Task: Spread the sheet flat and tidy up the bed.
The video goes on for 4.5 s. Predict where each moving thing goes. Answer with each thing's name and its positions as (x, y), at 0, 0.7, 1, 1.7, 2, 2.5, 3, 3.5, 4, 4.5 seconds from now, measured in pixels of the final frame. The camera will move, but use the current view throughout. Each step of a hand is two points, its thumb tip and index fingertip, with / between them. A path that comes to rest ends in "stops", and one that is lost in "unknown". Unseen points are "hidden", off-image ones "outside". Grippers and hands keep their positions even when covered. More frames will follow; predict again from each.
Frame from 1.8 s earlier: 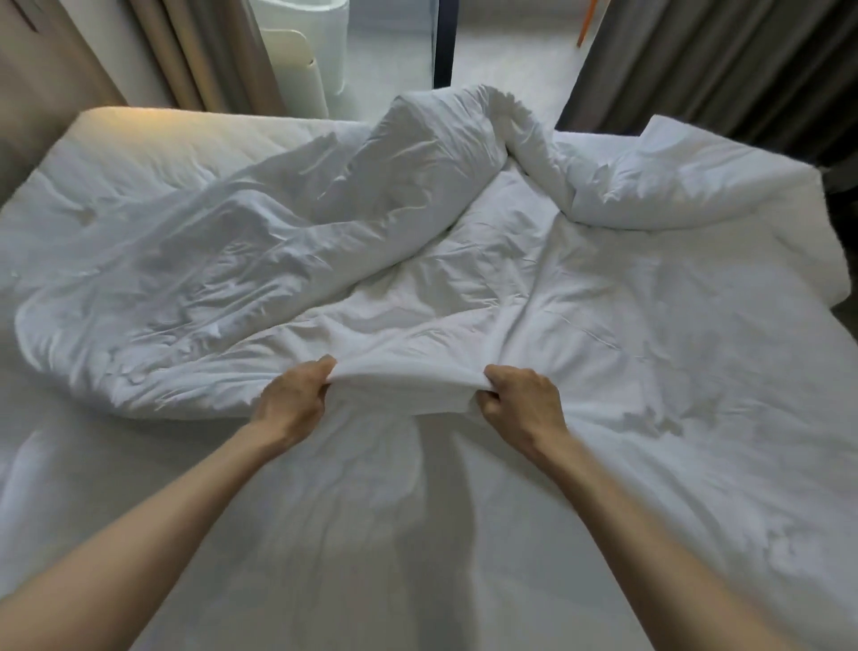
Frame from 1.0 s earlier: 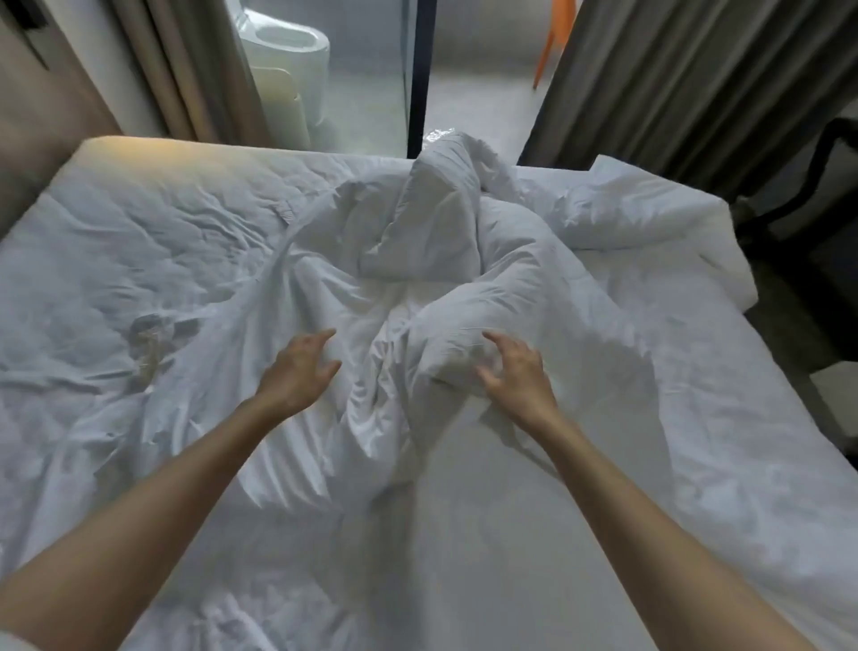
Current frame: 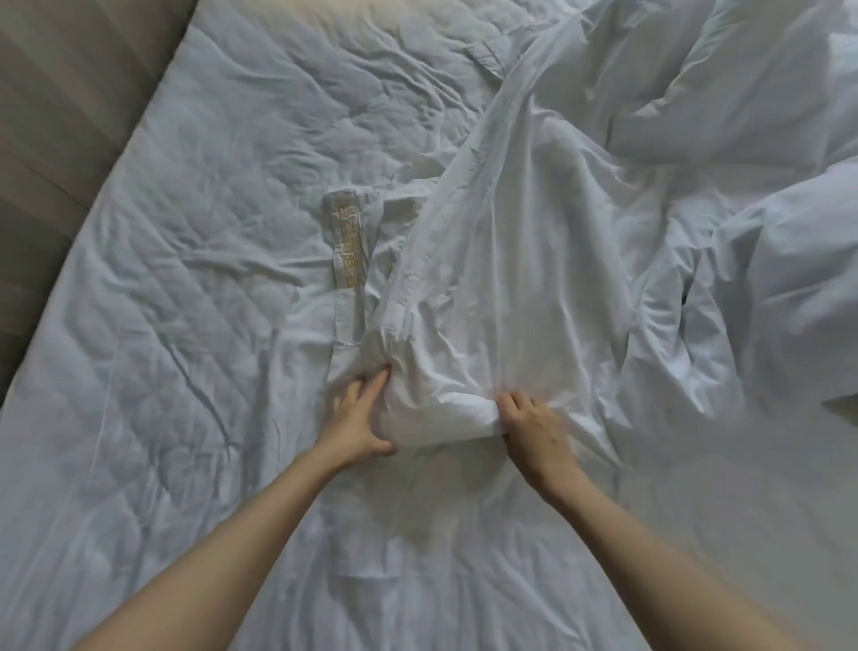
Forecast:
white duvet: (670, 235) (815, 171) (841, 192) outside outside outside (840, 320) outside (818, 385) (829, 410)
left hand: (397, 448)/(383, 362) (405, 247)/(390, 233) (425, 280)/(417, 319) unknown
right hand: (519, 444)/(507, 419) (838, 222)/(804, 192) (799, 207)/outside outside unknown

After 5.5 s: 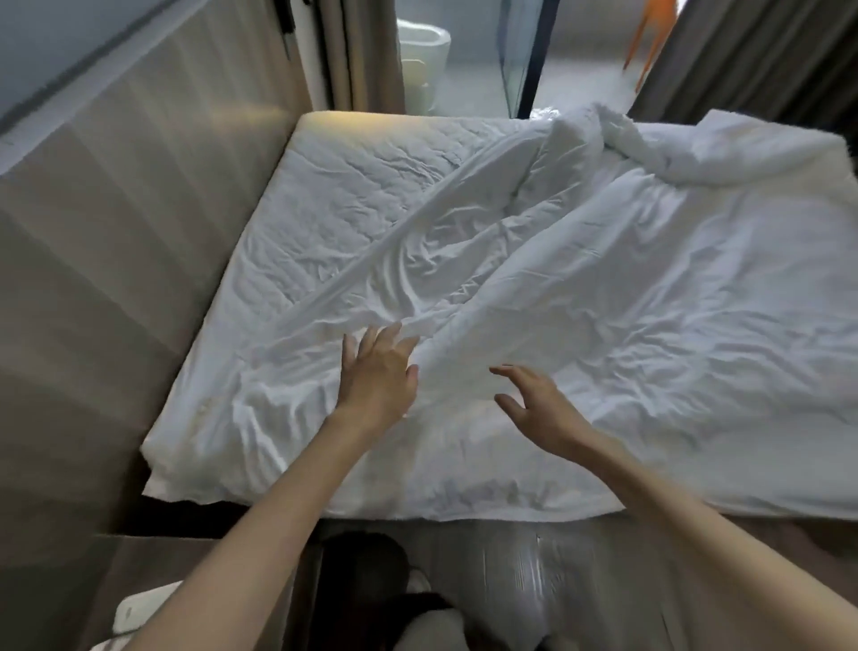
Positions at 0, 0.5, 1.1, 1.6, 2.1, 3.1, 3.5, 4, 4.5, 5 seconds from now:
white duvet: (563, 295) (563, 295) (563, 295) (563, 295) (563, 295) outside outside (580, 295) stops
left hand: (415, 358)/(417, 325) outside outside outside outside outside outside outside outside outside
right hand: (495, 392)/(491, 364) outside outside outside outside outside outside outside outside outside

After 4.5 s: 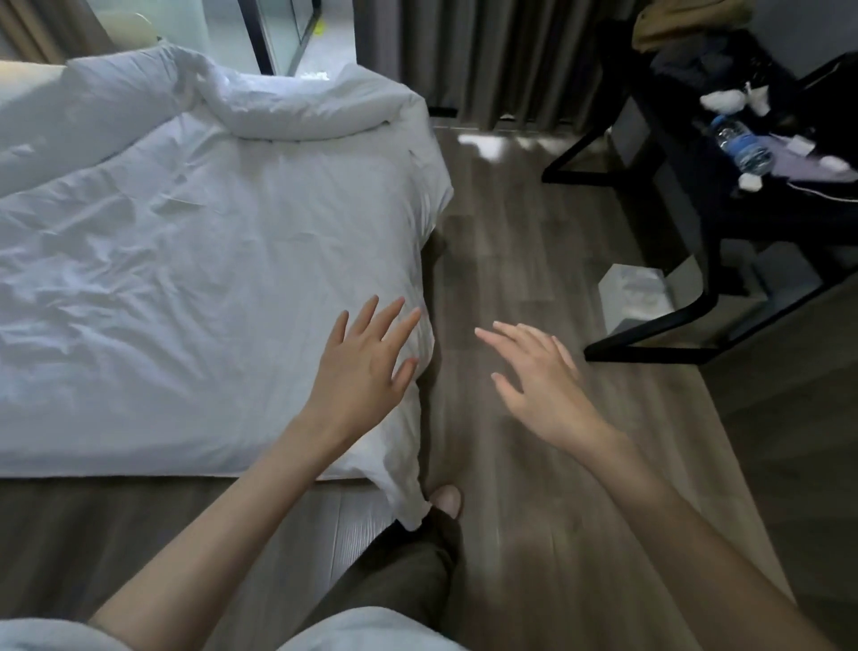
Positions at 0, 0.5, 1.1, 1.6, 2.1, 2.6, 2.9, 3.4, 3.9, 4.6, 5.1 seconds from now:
white duvet: (154, 242) (154, 242) (154, 242) (154, 242) (154, 242) (154, 242) (154, 242) (317, 63) outside outside (186, 276)
left hand: (411, 357)/(412, 311) (485, 167)/(478, 135) (493, 50)/(480, 22) (452, 11)/outside outside (359, 32)/(343, 36) (360, 59)/(347, 69) (386, 78)/(374, 89) (380, 15)/(377, 35) outside/(419, 3) outside
right hand: (495, 368)/(480, 323) (558, 178)/(544, 143) (537, 40)/(523, 14) outside outside (359, 28)/(344, 30) (342, 55)/(330, 60) (364, 67)/(364, 67) (391, 5)/(385, 14) outside outside

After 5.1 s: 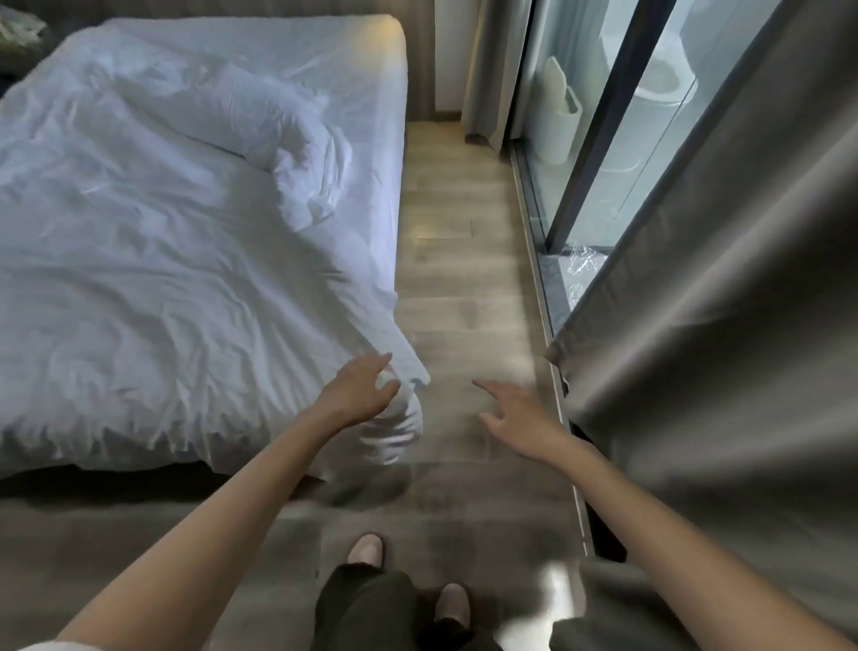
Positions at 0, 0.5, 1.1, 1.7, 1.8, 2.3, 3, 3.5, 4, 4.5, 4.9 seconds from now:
white duvet: (147, 235) (147, 235) (147, 235) (147, 235) (147, 235) (147, 235) (147, 235) (162, 237) (170, 144) (224, 35) (244, 12)
left hand: (399, 377)/(389, 350) (394, 230)/(379, 199) (357, 52)/(339, 31) (302, 18)/(283, 10) (299, 23)/(280, 15) (287, 43)/(269, 42) (288, 87)/(260, 81) (298, 107)/(274, 103) (303, 44)/(260, 17) outside outside
right hand: (481, 414)/(473, 377) (474, 222)/(462, 186) (422, 40)/(412, 17) outside outside (321, 15)/(316, 20) (291, 73)/(293, 78) (280, 89)/(284, 97) outside outside outside

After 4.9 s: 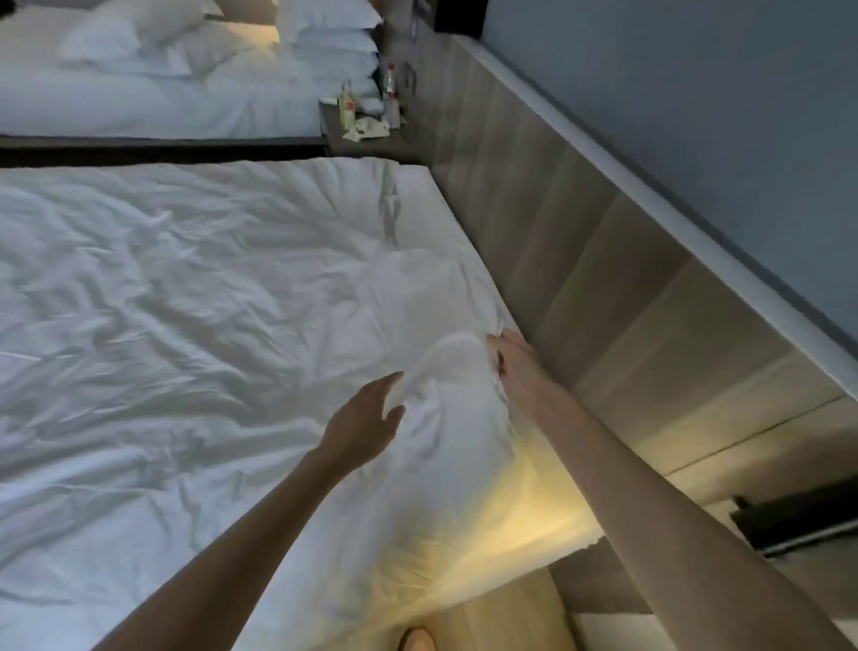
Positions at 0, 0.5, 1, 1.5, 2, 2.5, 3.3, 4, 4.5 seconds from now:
white duvet: (188, 342) (254, 358) (268, 366) (273, 402) (132, 466) (162, 548) (140, 346) stops
left hand: (401, 402)/(400, 368) (384, 491)/(388, 456) (385, 505)/(392, 475) (458, 638)/(427, 532) (351, 635)/(380, 553) outside outside/(448, 625) outside unknown
right hand: (473, 337)/(472, 337) (485, 483)/(521, 461) (466, 513)/(478, 527) (487, 529)/(494, 525) (541, 516)/(557, 486) (613, 612)/(632, 591) (553, 636)/(548, 580) outside/(39, 635) outside

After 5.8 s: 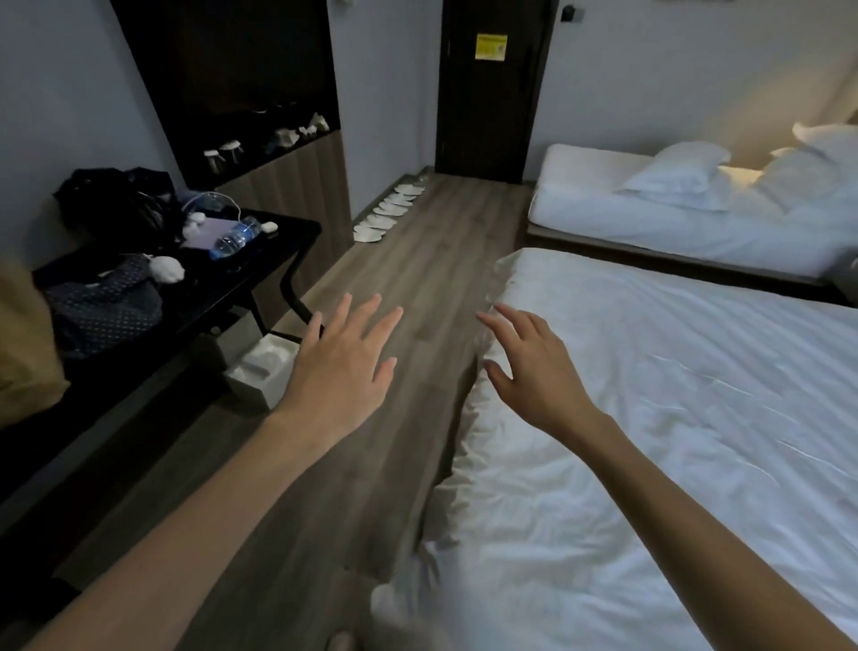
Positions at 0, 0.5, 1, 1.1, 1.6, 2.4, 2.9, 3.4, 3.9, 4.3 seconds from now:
left hand: (394, 350)/(396, 297) (352, 221)/(360, 193) (372, 164)/(381, 146) (380, 149)/(389, 132) (449, 115)/(458, 103) (560, 99)/(573, 91) (639, 106)/(654, 99) (728, 123)/(746, 117) (829, 152)/(852, 149) outside
right hand: (486, 363)/(483, 314) (408, 250)/(411, 218) (409, 178)/(419, 159) (414, 163)/(424, 145) (473, 134)/(483, 121) (570, 114)/(584, 104) (639, 124)/(655, 117) (722, 133)/(741, 127) (812, 156)/(836, 152) outside

